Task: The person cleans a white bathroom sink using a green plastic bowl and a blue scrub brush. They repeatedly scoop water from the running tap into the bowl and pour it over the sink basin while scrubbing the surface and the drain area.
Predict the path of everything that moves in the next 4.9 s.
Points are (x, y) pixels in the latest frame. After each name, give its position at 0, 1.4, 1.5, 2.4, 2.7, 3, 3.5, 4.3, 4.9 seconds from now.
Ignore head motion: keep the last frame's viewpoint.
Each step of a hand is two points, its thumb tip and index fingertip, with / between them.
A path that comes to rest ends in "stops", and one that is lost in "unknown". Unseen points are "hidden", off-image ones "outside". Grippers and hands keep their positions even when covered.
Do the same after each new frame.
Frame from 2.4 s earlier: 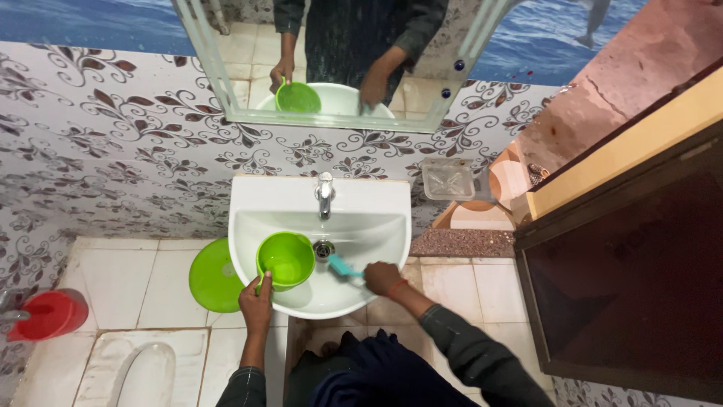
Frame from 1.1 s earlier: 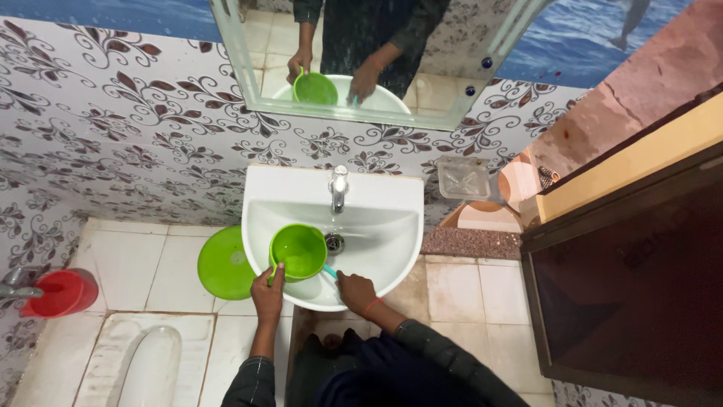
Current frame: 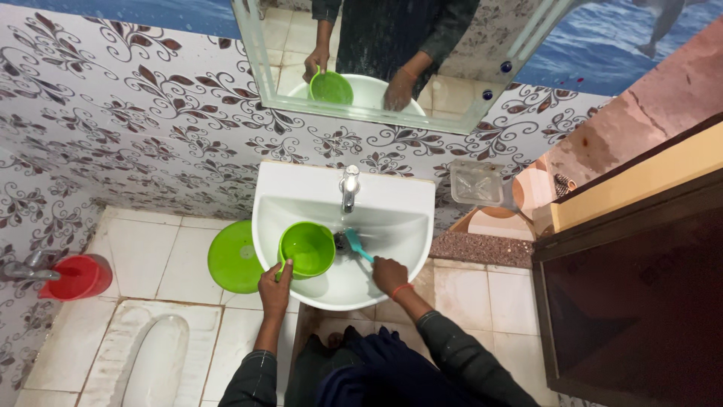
blue scrub brush: (359, 248) (349, 248) (343, 247) (369, 241) (364, 248) (365, 245) (365, 240) (356, 246) (365, 244)
right hand: (373, 265)/(375, 265) (359, 268)/(363, 269) (352, 270)/(357, 270) (378, 260)/(382, 262) (373, 270)/(377, 271) (319, 283)/(324, 289) (372, 261)/(378, 259) (368, 265)/(368, 257) (379, 261)/(381, 258)

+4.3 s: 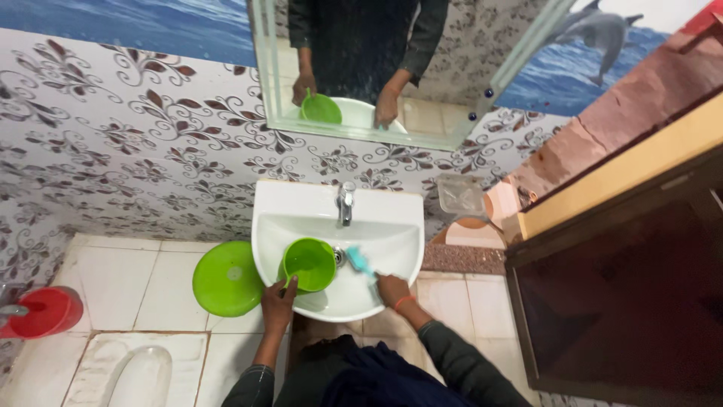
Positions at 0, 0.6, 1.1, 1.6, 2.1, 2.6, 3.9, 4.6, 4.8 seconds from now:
blue scrub brush: (361, 265) (370, 262) (359, 273) (347, 285) (347, 262) (343, 278) hidden (338, 284) (345, 278)
right hand: (375, 282)/(373, 274) (385, 278)/(385, 275) (331, 298)/(333, 292) (350, 293)/(352, 287) (361, 282)/(362, 277) (350, 293)/(351, 286) (324, 296)/(328, 298) (337, 293)/(340, 283) (354, 294)/(355, 288)

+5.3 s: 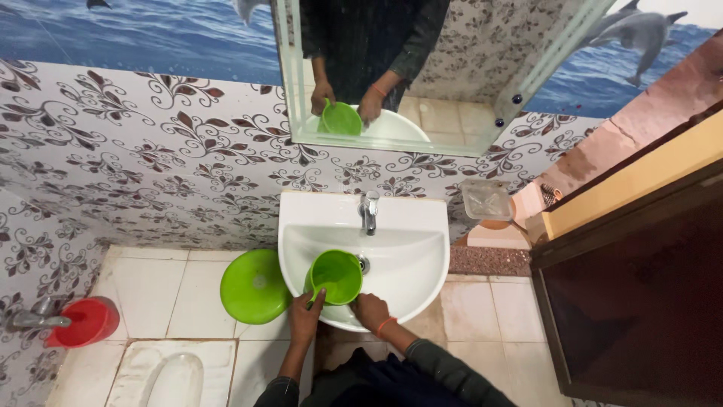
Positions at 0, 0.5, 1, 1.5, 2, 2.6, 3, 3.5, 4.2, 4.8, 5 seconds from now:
blue scrub brush: (373, 277) (378, 270) (379, 271) (374, 274) (370, 277) (379, 262) (359, 299) (364, 289) (360, 293) (374, 266) (377, 267)
right hand: (349, 303)/(357, 305) (391, 292)/(390, 286) (390, 292)/(393, 290) (351, 310)/(355, 313) (383, 291)/(383, 285) (394, 282)/(396, 278) (362, 306)/(361, 297) (367, 297)/(367, 288) (360, 300)/(361, 292) (384, 286)/(384, 278) (353, 305)/(355, 296)

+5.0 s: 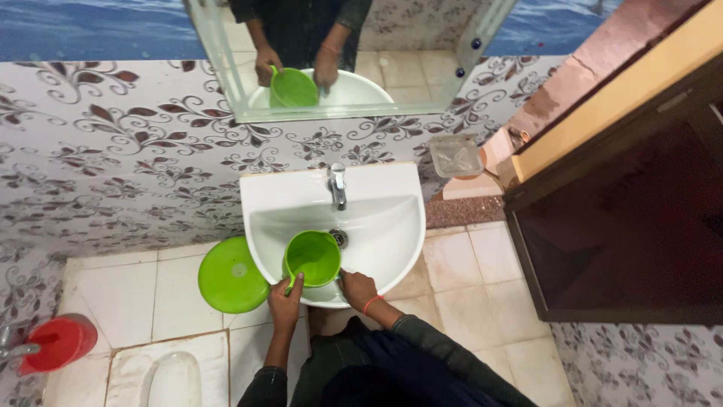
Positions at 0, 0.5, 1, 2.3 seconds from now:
blue scrub brush: (359, 240) (369, 243) (351, 262) hidden
right hand: (339, 282)/(341, 273) (383, 261)/(385, 260) (366, 277)/(366, 274) (344, 289)/(347, 285)

